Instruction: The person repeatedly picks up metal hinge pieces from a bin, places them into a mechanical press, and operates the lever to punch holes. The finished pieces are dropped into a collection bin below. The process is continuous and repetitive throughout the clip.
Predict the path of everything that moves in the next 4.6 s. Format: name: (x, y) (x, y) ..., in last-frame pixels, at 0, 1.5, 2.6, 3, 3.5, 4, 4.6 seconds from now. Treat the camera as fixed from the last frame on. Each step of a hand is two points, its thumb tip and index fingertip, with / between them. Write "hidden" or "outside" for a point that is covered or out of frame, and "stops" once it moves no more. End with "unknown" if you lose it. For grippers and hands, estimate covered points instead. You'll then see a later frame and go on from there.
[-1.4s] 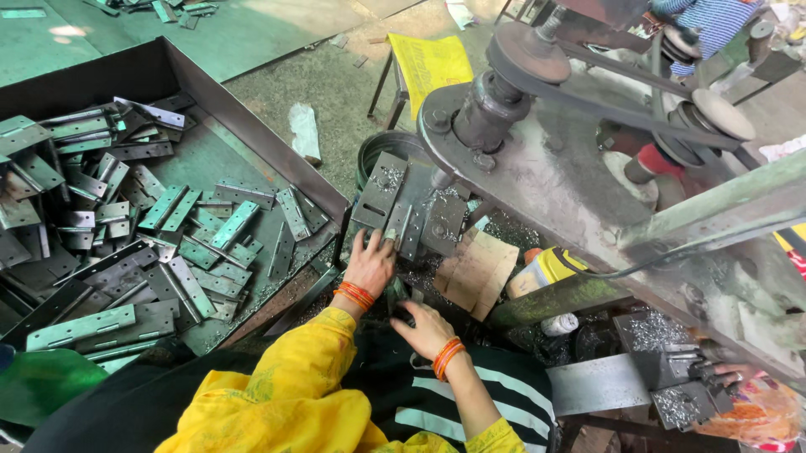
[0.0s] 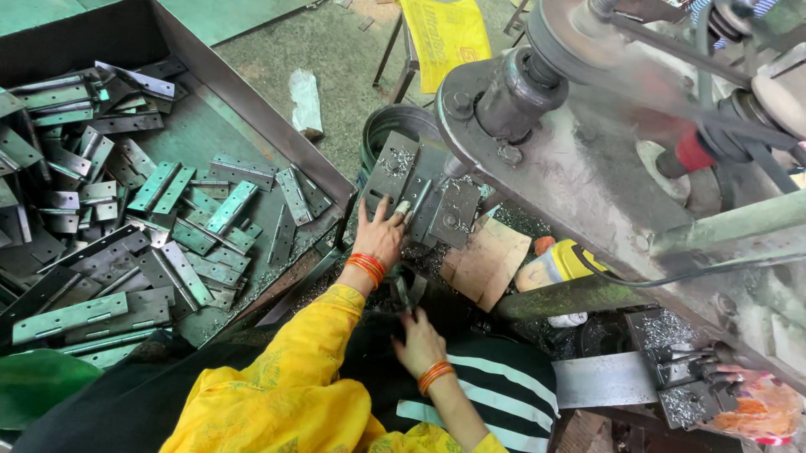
steel hinge with holes: (418, 204) (419, 181) (423, 168) stops
steel hinge with holes: (282, 235) (282, 235) (282, 235) (281, 229) (273, 225) (271, 230) (293, 197)
left hand: (400, 236)/(402, 220) (411, 215)/(410, 208) (379, 216)/(377, 192) (284, 251)/(277, 234) (278, 254)/(272, 234) (265, 251)/(260, 229) (282, 212)/(255, 183)
right hand: (394, 340)/(402, 312) (387, 351)/(394, 324) (405, 328)/(408, 304) (399, 312)/(403, 292) stops

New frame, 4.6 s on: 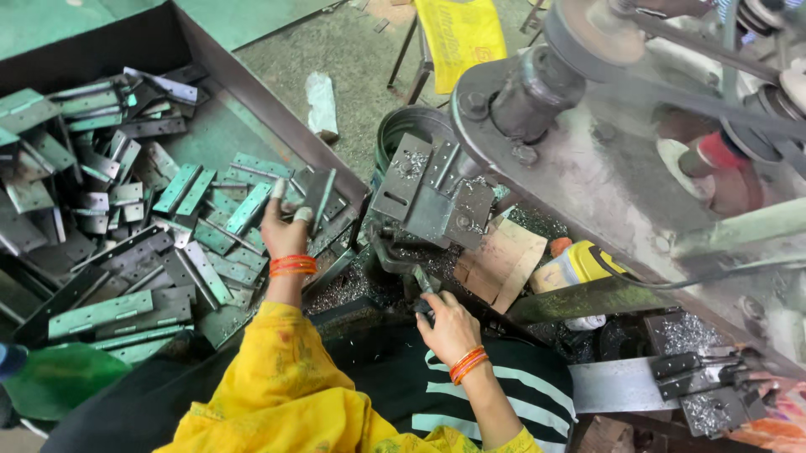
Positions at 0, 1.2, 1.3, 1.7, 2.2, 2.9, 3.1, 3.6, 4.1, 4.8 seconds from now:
metal press lever with black grip: (422, 281) (415, 303) (420, 303) (419, 289) (420, 289) (421, 288) (417, 288) (416, 302) (422, 291) (422, 295)
steel hinge with holes: (316, 199) (439, 186) (441, 196) (433, 193) (436, 184) (442, 176) (440, 170) (440, 175) (431, 220) (450, 239)
left hand: (306, 214)/(280, 185) (424, 240)/(431, 217) (423, 238)/(423, 218) (423, 220)/(420, 209) (424, 215)/(426, 201) (429, 210)/(429, 197) (429, 202)/(429, 186) (427, 205)/(425, 195) (405, 256)/(405, 242) (413, 231)/(416, 215)
right hand: (418, 315)/(423, 297) (408, 347)/(411, 320) (411, 353)/(413, 325) (417, 328)/(423, 304) (416, 327)/(425, 305) (417, 328)/(425, 300) (416, 327)/(424, 305) (409, 346)/(412, 319) (415, 324)/(420, 302) (471, 250)/(477, 238)

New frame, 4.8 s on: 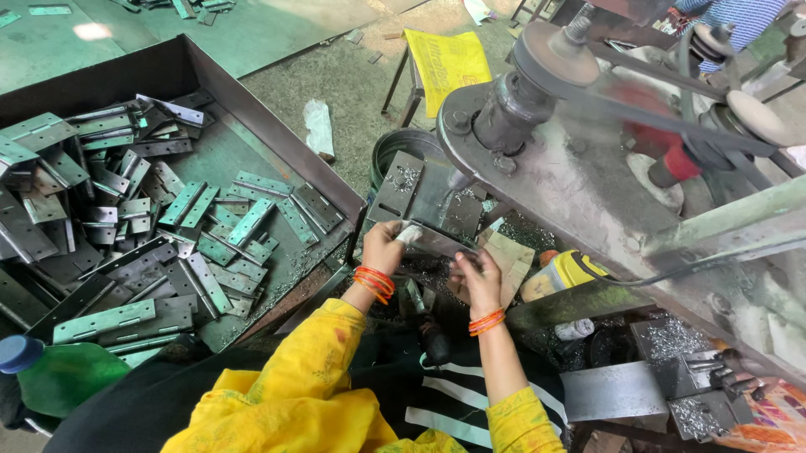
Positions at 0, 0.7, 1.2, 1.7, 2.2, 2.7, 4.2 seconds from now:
metal press lever with black grip: (416, 299) (416, 299) (407, 307) (405, 308) (410, 291) (410, 298) (404, 287)
steel hinge with holes: (438, 243) (418, 224) (421, 212) (422, 197) (427, 189) (425, 190) (430, 173)
steel hinge with holes: (201, 286) (201, 286) (201, 286) (201, 286) (201, 286) (201, 286) (191, 254)
left hand: (405, 238)/(408, 223) (409, 255)/(408, 232) (415, 246)/(415, 224) (413, 227)/(415, 210) (421, 218)/(420, 208) (417, 230)/(419, 212) (241, 271)/(213, 259)
right hand: (460, 256)/(466, 245) (415, 291)/(422, 263) (401, 353)/(406, 325) (397, 349)/(401, 324) (408, 326)/(415, 305) (406, 337)/(412, 313) (409, 318)/(414, 299)

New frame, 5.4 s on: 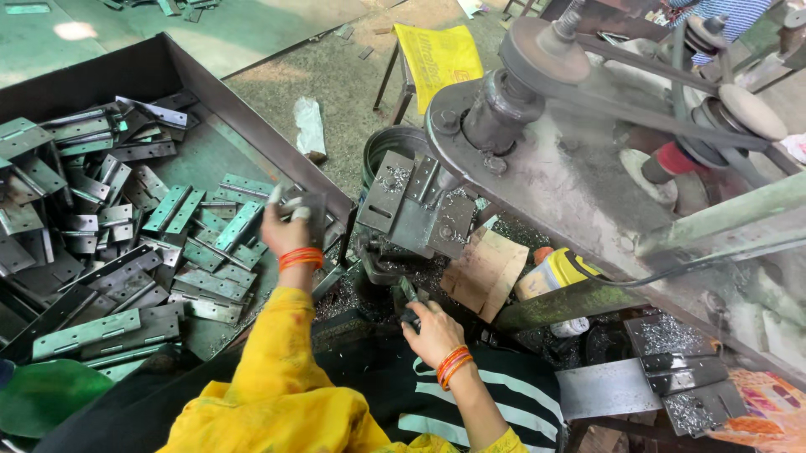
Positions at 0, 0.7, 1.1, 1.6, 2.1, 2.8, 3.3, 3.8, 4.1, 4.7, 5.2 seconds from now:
metal press lever with black grip: (407, 292) (410, 290) (406, 295) (404, 291) (399, 306) (398, 312) (399, 297) (400, 302) (397, 301) (406, 299) (409, 301)
steel hinge with holes: (304, 216) (415, 224) (416, 212) (415, 210) (413, 210) (415, 199) (415, 192) (419, 193) (418, 184) (428, 189) (417, 234)
left hand: (302, 211)/(278, 189) (407, 269)/(409, 233) (408, 257)/(422, 233) (401, 245)/(403, 229) (406, 246)/(405, 226) (405, 230)/(406, 215) (414, 222)/(412, 213) (414, 226)/(414, 211) (416, 217)/(413, 205) (412, 221)/(411, 208) (391, 267)/(396, 245)
right hand: (403, 325)/(409, 306) (401, 325)/(410, 302) (403, 336)/(411, 312) (401, 329)/(408, 306) (393, 357)/(396, 331) (390, 359)/(392, 333) (399, 335)/(405, 313) (398, 343)/(404, 321) (396, 344)/(401, 322) (401, 338)/(406, 317) (399, 335)/(405, 314)

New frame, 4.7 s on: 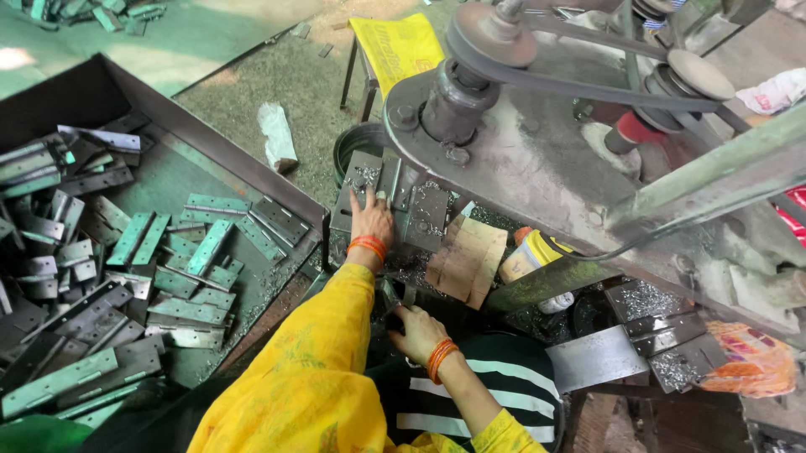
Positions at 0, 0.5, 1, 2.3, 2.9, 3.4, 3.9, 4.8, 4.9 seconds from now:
metal press lever with black grip: (390, 298) (393, 300) (398, 300) (391, 311) (386, 302) (386, 303) (382, 314) (390, 316) (392, 304)
steel hinge with holes: (398, 185) (389, 230) (400, 257) (392, 216) (388, 204) (391, 199) (391, 187) (399, 180) (398, 181)
left hand: (388, 217)/(385, 205) (373, 267)/(375, 245) (379, 262)/(376, 247) (381, 249)/(379, 232) (379, 234)/(379, 224) (381, 233)/(381, 218) (387, 232)/(386, 215) (394, 218)/(392, 202) (385, 228)/(382, 216)
right hand: (392, 336)/(395, 315) (389, 334)/(393, 312) (417, 277)/(425, 253) (387, 349)/(388, 327) (389, 338)/(392, 313) (393, 345)/(395, 319) (383, 362)/(384, 338) (390, 359)/(389, 336) (395, 352)/(399, 322)

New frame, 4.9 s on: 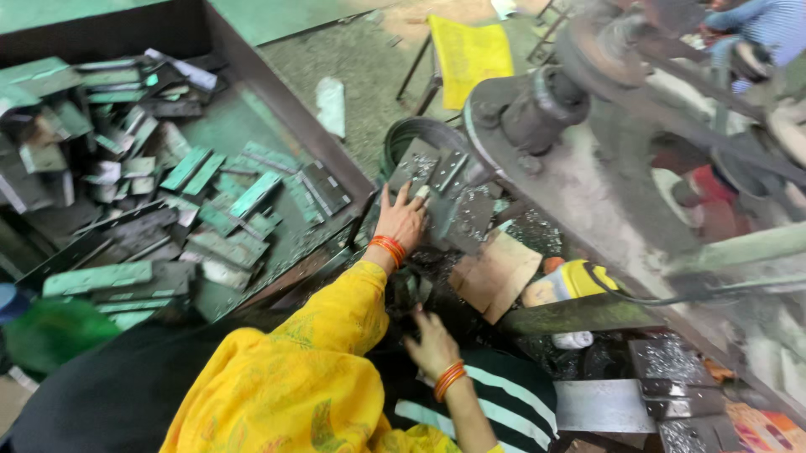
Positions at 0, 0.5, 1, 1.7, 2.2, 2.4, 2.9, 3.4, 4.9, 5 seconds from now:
metal press lever with black grip: (414, 292) (409, 282) (408, 281) (403, 284) (435, 282) (435, 282) (435, 282) (435, 280) (424, 280) (419, 290)
steel hinge with holes: (227, 250) (216, 242) (211, 245) (209, 251) (216, 239) (230, 238) (441, 203) (444, 205) (447, 182) (445, 184)
left hand: (424, 215)/(423, 203) (253, 244)/(224, 232) (241, 250)/(210, 248) (246, 253)/(211, 246) (229, 238)/(184, 238) (248, 239)/(204, 232) (433, 251)/(432, 221) (414, 250)/(436, 227) (433, 212)/(434, 200) (432, 214)/(431, 206)
right hand: (405, 339)/(415, 311) (414, 311)/(418, 291) (412, 311)/(417, 291) (405, 309)/(415, 282) (330, 401)/(316, 312) (310, 425)/(256, 407) (413, 339)/(411, 305) (413, 319)/(422, 285) (412, 318)/(420, 297) (404, 332)/(412, 310)

